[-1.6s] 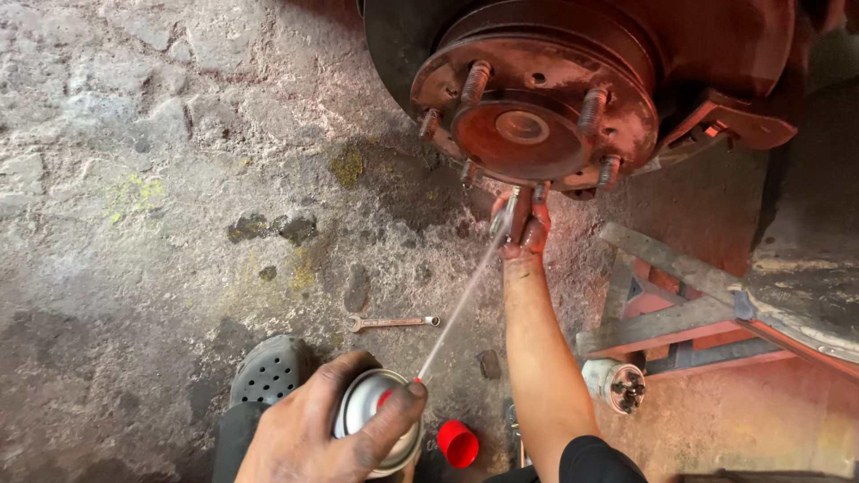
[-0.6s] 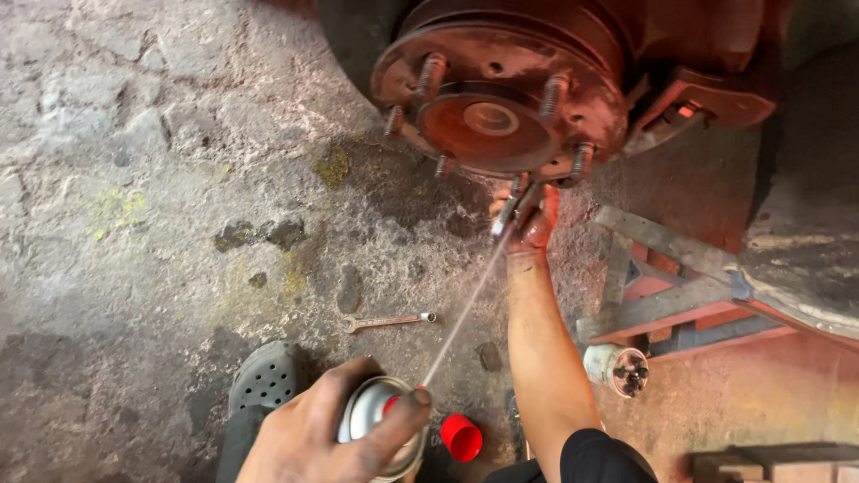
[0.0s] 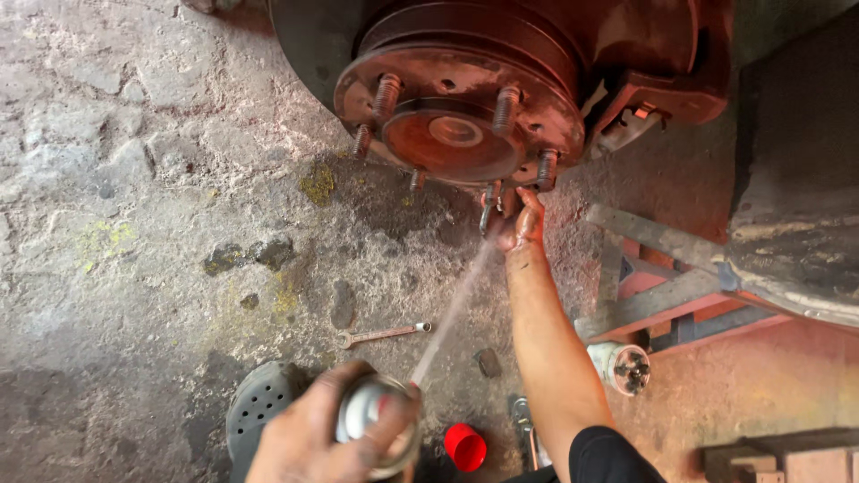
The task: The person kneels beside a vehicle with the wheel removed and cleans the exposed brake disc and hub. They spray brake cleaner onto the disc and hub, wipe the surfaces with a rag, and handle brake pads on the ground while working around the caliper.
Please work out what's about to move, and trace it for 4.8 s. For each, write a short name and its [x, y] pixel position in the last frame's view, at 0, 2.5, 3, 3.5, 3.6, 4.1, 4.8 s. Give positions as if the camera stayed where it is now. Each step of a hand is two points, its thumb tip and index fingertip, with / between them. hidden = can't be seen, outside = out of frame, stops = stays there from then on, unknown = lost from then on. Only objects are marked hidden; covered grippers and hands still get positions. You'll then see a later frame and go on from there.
brake cleaner spray can: [378, 427] hidden [141, 414] stops
dark brake pads: [499, 204] [614, 217] [606, 213] [604, 238] [599, 247] [550, 303] [578, 452]
right hand: [520, 181]/[514, 162] [624, 215]/[642, 212] [606, 185]/[634, 172] [584, 234]/[592, 223] [572, 240]/[579, 229] [564, 275]/[553, 272] [567, 470]/[581, 448]

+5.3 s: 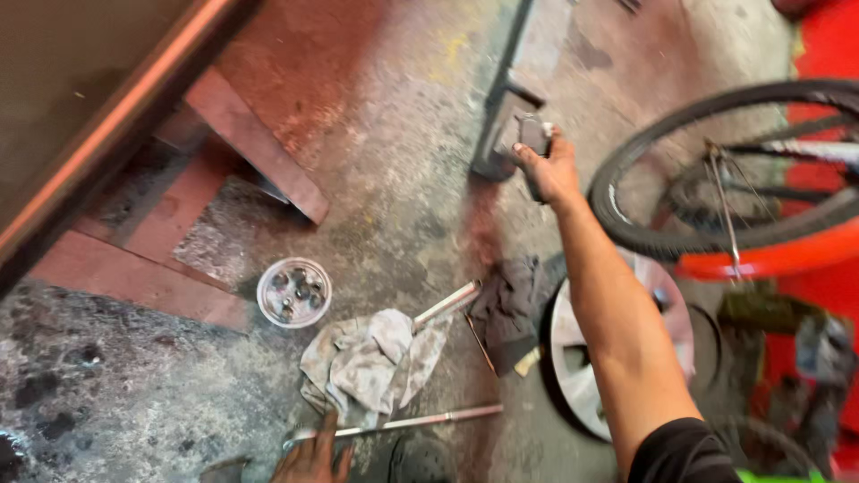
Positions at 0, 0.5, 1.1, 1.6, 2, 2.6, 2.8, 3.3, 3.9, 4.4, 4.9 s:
dark brake pads: [532, 150] [518, 131] [515, 148] hidden hidden hidden hidden hidden hidden hidden hidden
stained white rag: [376, 352] [376, 352] [367, 354] [232, 420] outside outside hidden hidden hidden hidden hidden
right hand: [519, 158]/[531, 140] [503, 153]/[524, 104] [422, 352]/[431, 328] [305, 248]/[310, 220] outside outside outside outside unknown

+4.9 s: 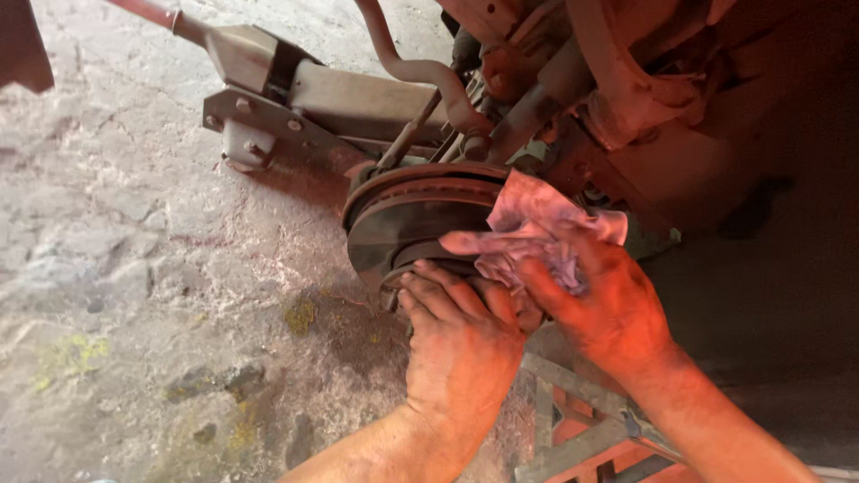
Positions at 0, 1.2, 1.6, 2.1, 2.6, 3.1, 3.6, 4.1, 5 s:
stained white rag: [540, 235] [563, 259] [560, 256] [562, 263] [559, 269] [555, 261] [563, 266] [596, 431] outside
brake disc with studded hub: [456, 255] [462, 263] [457, 266] [462, 263] [462, 262] [460, 264] [464, 261] [468, 271] [468, 271]
left hand: [498, 318]/[456, 276] [379, 317]/[359, 314] [482, 311]/[410, 258] [490, 321]/[466, 275] [428, 304]/[393, 298] [456, 333]/[380, 279] [457, 290]/[413, 269] [36, 481]/outside outside
right hand: [554, 291]/[536, 259] [563, 325]/[542, 292] [562, 316]/[540, 282] [565, 315]/[539, 279] [565, 304]/[537, 282] [558, 305]/[535, 274] [550, 311]/[533, 283] [570, 419]/[576, 410] outside

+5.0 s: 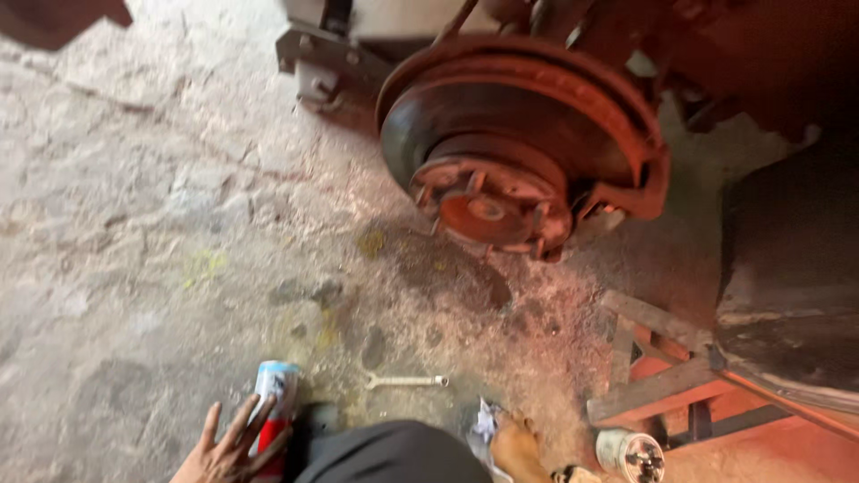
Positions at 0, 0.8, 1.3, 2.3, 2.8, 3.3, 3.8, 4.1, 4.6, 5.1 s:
brake cleaner spray can: [272, 419] [496, 398] [441, 362] [152, 350] [94, 387] [56, 424] [22, 452] outside [7, 459] [2, 474]
stained white rag: [486, 429] [496, 444] stops
brake disc with studded hub: [505, 168] [505, 168] [505, 168] [498, 168] [493, 168] [461, 181] [477, 181] [479, 177] [468, 179] [464, 183]
left hand: [259, 451]/[299, 416] [501, 388]/[462, 293] [492, 352]/[459, 263] [254, 335]/[135, 214] [203, 365]/[48, 250] [180, 393]/[26, 270] [177, 413]/outside [138, 414]/outside [160, 406]/outside [148, 426]/outside
right hand: [494, 441]/[500, 415] [456, 451]/[446, 367] [401, 435]/[460, 360] [512, 231]/[471, 196] [524, 243]/[528, 216] [440, 258]/[417, 230] [495, 234]/[491, 213] [475, 283]/[483, 261] [475, 204]/[456, 182] [498, 270]/[515, 240]

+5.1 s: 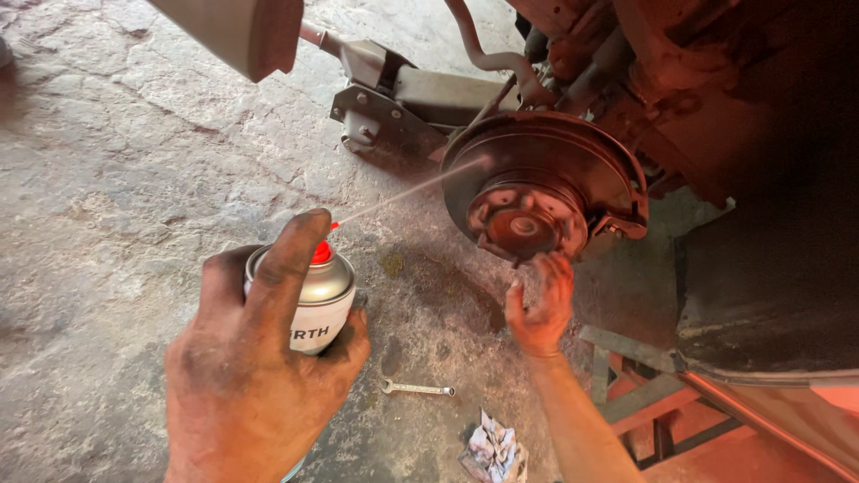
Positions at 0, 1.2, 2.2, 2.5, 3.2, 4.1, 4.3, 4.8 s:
brake cleaner spray can: [303, 319] [257, 339] [266, 336] [255, 344] [258, 339] [179, 396] [223, 379] [223, 379]
stained white rag: [495, 449] [495, 449] [495, 449] [495, 449] [507, 461] [517, 373] [456, 334] [458, 291]
left hand: [354, 319]/[316, 214] [314, 327]/[261, 216] [322, 322]/[275, 217] [313, 332]/[264, 220] [304, 307]/[208, 212] [198, 400]/[121, 372] [193, 375]/[94, 348] [450, 269]/[469, 247]
right hand: [520, 282]/[537, 258] [505, 304]/[522, 276] [538, 269]/[541, 243] [528, 307]/[544, 280] [454, 422]/[471, 402] [542, 380]/[536, 383] [480, 349]/[473, 341] [494, 352]/[474, 327]

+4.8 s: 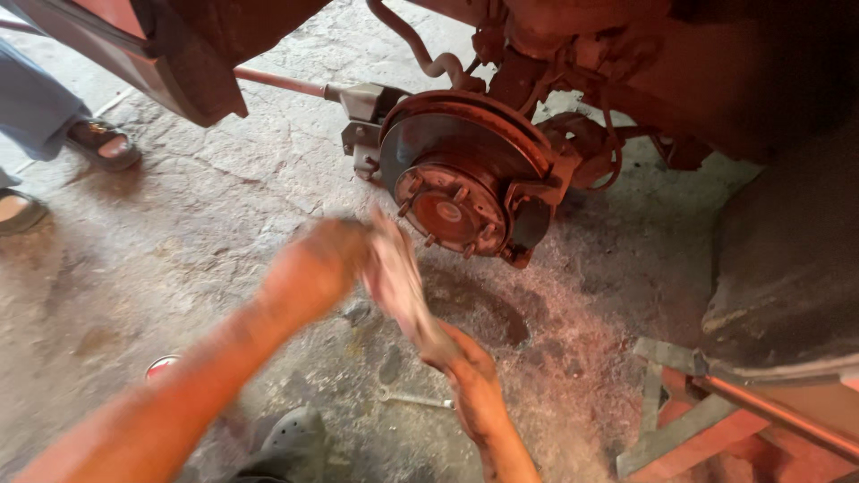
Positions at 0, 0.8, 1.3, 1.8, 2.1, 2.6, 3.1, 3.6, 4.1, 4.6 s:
stained white rag: [400, 284] [348, 119] [218, 109] [207, 78] [272, 89] [198, 101] [245, 80] [260, 95] [223, 121] [239, 123]
brake disc with studded hub: [456, 184] [456, 184] [453, 188] [460, 187] [477, 198] [494, 197] [466, 187] [470, 187] [501, 192] [476, 183]
left hand: [362, 257]/[378, 233] [390, 130]/[408, 131] [416, 226]/[399, 189] [462, 206]/[428, 181] [454, 212]/[420, 221] [420, 256]/[414, 273] [487, 214]/[432, 173] [473, 203]/[437, 179] [441, 250]/[443, 295] [503, 215]/[458, 168]
right hand: [446, 348]/[433, 324] [508, 368]/[510, 352] [552, 204]/[576, 169] [527, 204]/[489, 175] [540, 205]/[504, 180] [542, 200]/[503, 181] [552, 209]/[511, 183] [551, 209]/[512, 184] [548, 205]/[514, 179] [551, 206]/[523, 180]

